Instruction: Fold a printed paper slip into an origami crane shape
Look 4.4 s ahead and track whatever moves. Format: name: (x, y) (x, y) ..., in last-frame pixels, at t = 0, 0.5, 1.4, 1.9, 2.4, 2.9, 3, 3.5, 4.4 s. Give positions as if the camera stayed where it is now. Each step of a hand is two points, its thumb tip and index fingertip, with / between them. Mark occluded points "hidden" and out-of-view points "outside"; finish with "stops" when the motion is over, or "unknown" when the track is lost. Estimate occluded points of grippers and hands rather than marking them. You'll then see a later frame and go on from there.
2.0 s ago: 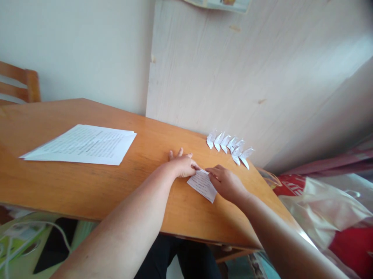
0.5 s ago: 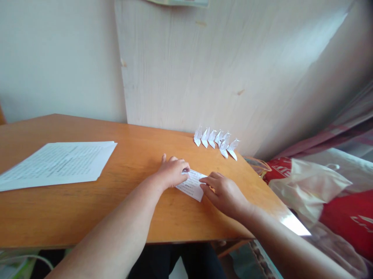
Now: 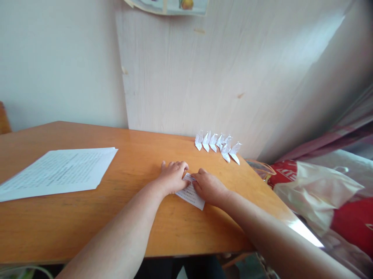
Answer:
folded printed paper slip: (192, 191) (193, 192) (193, 191) (193, 190) (198, 187) (200, 188) stops
left hand: (188, 183)/(187, 173) (189, 181)/(192, 171) (189, 182)/(194, 179) (188, 181)/(192, 178) (187, 178)/(187, 179) (186, 178)/(190, 179) (186, 178)/(190, 180) (186, 179)/(190, 180) (189, 190)/(188, 188)
right hand: (194, 182)/(193, 183) (194, 181)/(187, 176) (212, 187)/(209, 190) (220, 187)/(213, 187) (222, 188)/(215, 187) (219, 195)/(212, 187) (218, 197)/(211, 188) (218, 193)/(211, 190) (219, 191)/(213, 190)

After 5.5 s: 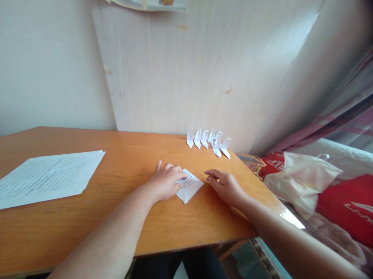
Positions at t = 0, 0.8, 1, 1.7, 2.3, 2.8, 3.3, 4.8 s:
left hand: (183, 185)/(188, 182) (180, 182)/(187, 181) (183, 182)/(186, 180) (187, 191)/(189, 180) (185, 189)/(190, 181) (173, 186)/(179, 184) (170, 195)/(178, 184) (169, 194)/(178, 183)
right hand: (210, 179)/(204, 174) (206, 183)/(201, 182) (208, 184)/(205, 184) (207, 181)/(203, 181) (202, 186)/(192, 181) (199, 191)/(193, 191) (197, 189)/(193, 191) (190, 183)/(196, 185)

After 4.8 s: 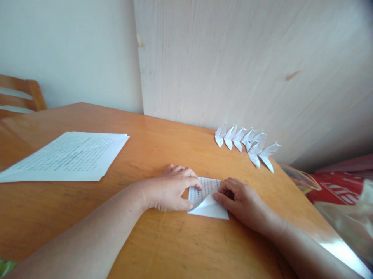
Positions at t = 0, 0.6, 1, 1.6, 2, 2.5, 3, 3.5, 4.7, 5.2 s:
left hand: (191, 206)/(203, 193) (195, 201)/(203, 193) (198, 211)/(202, 195) (197, 209)/(202, 194) (197, 209)/(202, 194) (195, 208)/(203, 194) (195, 207)/(203, 193) (192, 203)/(204, 193) (198, 207)/(203, 194) (203, 206)/(202, 195)
right hand: (217, 195)/(225, 200) (217, 194)/(225, 200) (218, 194)/(224, 200) (217, 193)/(222, 198) (218, 195)/(223, 196) (220, 201)/(210, 199) (216, 223)/(207, 198) stops

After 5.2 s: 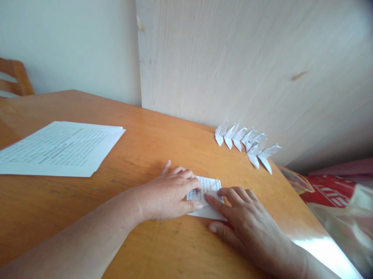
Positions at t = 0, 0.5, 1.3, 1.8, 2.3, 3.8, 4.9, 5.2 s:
left hand: (202, 208)/(200, 196) (196, 210)/(203, 193) (190, 208)/(212, 192) (189, 208)/(211, 192) (191, 207)/(210, 192) (200, 209)/(213, 192) (202, 203)/(212, 194) (197, 200)/(211, 194)
right hand: (213, 226)/(207, 198) (213, 226)/(207, 198) (211, 227)/(206, 196) (212, 223)/(209, 198) (213, 222)/(212, 203) (207, 234)/(208, 200) (197, 240)/(199, 205) (194, 252)/(200, 205)

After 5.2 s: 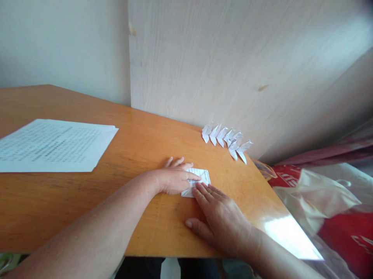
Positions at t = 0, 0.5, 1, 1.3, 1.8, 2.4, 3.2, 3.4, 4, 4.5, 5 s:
left hand: (190, 186)/(201, 181) (194, 185)/(201, 182) (196, 185)/(201, 182) (196, 185)/(200, 182) (195, 186)/(201, 182) (196, 187)/(201, 182) (191, 183)/(200, 181) (190, 183)/(200, 181) (192, 187)/(200, 180) (184, 190)/(195, 175) (189, 192)/(195, 176)
right hand: (190, 223)/(193, 190) (183, 237)/(192, 189) (182, 236)/(186, 191) (182, 231)/(187, 196) (169, 234)/(187, 196) (167, 233)/(187, 198) (198, 204)/(191, 200) (202, 189)/(200, 193) (194, 192)/(194, 194) (190, 193)/(193, 193) (195, 187)/(196, 193)

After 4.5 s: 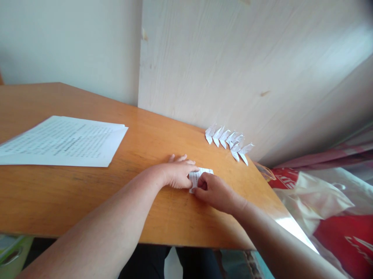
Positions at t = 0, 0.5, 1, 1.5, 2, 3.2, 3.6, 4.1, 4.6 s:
folded printed paper slip: (201, 181) (201, 181) (201, 182) (203, 182) (204, 181) (203, 181) (204, 181) (204, 183) (210, 187)
left hand: (192, 187)/(201, 174) (197, 189)/(201, 174) (199, 193)/(204, 172) (194, 191)/(204, 171) (192, 190)/(208, 177) (193, 190)/(206, 183) (193, 189)/(206, 181) (193, 187)/(200, 167) (198, 174)/(200, 172)
right hand: (197, 190)/(200, 191) (202, 185)/(203, 190) (201, 190)/(204, 187) (208, 187)/(211, 182) (215, 185)/(216, 180) (217, 184)/(211, 181) (217, 176)/(212, 174) (216, 176)/(210, 168) (222, 190)/(218, 190)

